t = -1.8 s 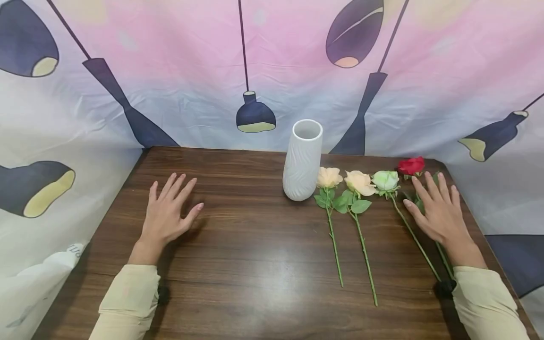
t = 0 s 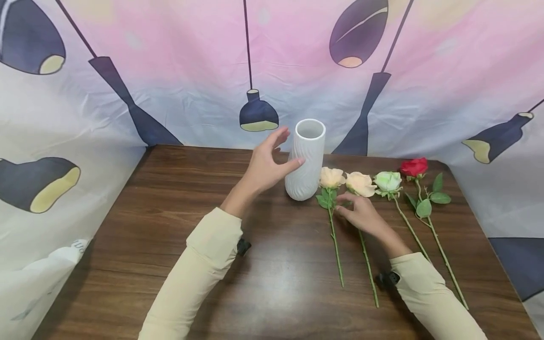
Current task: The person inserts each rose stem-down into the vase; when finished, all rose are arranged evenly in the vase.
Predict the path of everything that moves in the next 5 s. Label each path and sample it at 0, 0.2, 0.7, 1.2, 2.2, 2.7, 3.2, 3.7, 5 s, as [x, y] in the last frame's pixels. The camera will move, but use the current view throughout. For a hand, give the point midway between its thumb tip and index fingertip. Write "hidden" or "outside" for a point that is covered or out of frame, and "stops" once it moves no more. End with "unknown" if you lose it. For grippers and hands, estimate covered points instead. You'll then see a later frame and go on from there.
peach rose: [332, 178] [332, 178] [331, 184] [331, 184] [337, 159] [343, 149] [358, 139] [375, 126] [454, 79]
left hand: [289, 142] [296, 140] [306, 134] stops
right hand: [330, 204] [325, 207] [320, 215] [326, 215] [326, 192] [332, 183] [337, 173] [345, 161] [387, 105]

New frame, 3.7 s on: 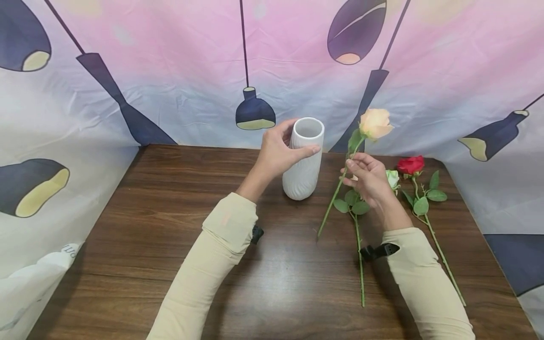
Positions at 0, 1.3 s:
peach rose: [374, 125] [454, 76]
right hand: [344, 160] [387, 103]

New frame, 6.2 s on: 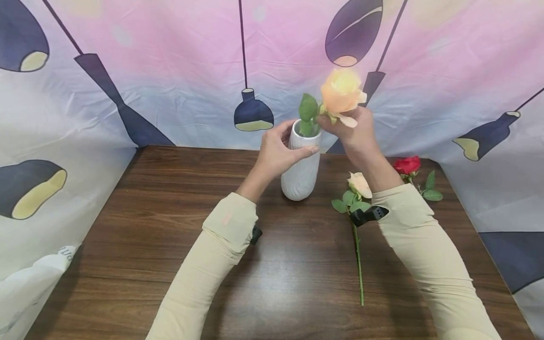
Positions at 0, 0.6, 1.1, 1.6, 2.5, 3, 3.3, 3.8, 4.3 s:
peach rose: [342, 94] [345, 99] [326, 117] [314, 123] stops
right hand: [316, 112] [319, 113] [323, 123] [337, 138] [358, 198] [348, 204] [346, 209] stops

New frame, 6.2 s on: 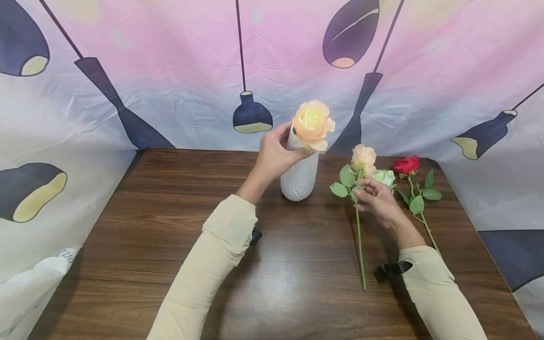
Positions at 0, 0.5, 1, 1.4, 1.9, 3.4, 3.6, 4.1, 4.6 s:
peach rose: [363, 160] [373, 150] [383, 140] [413, 123] [452, 95] [524, 67] [515, 63] [489, 56] [446, 53]
right hand: [349, 188] [354, 178] [360, 168] [380, 151] [403, 124] [450, 69] [434, 67] [401, 74] [368, 86]

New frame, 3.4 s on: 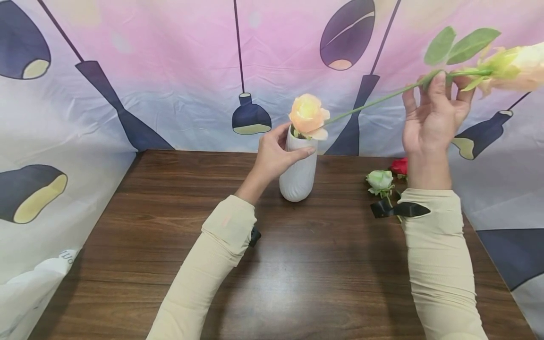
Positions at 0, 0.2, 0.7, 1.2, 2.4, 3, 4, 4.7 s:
peach rose: [516, 69] [508, 65] [481, 59] [440, 56] [351, 94] stops
right hand: [444, 71] [428, 69] [397, 76] [364, 88] [312, 122] [326, 140] [375, 188] [383, 198]

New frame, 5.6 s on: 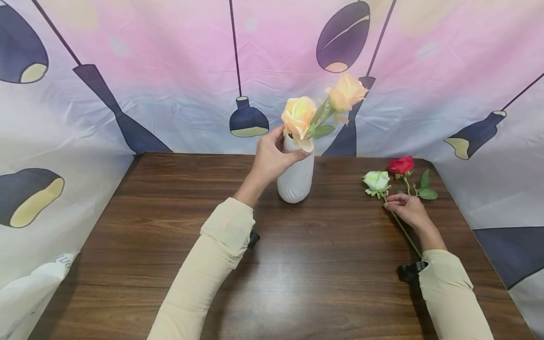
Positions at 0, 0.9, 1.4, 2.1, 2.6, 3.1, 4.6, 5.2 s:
pale green rose: [376, 181] [375, 182] [374, 183] [384, 158] [402, 144] [440, 132] [525, 83] [498, 82]
right hand: [380, 202] [381, 204] [379, 204] [375, 183] [374, 169] [388, 152] [440, 92] [402, 100]

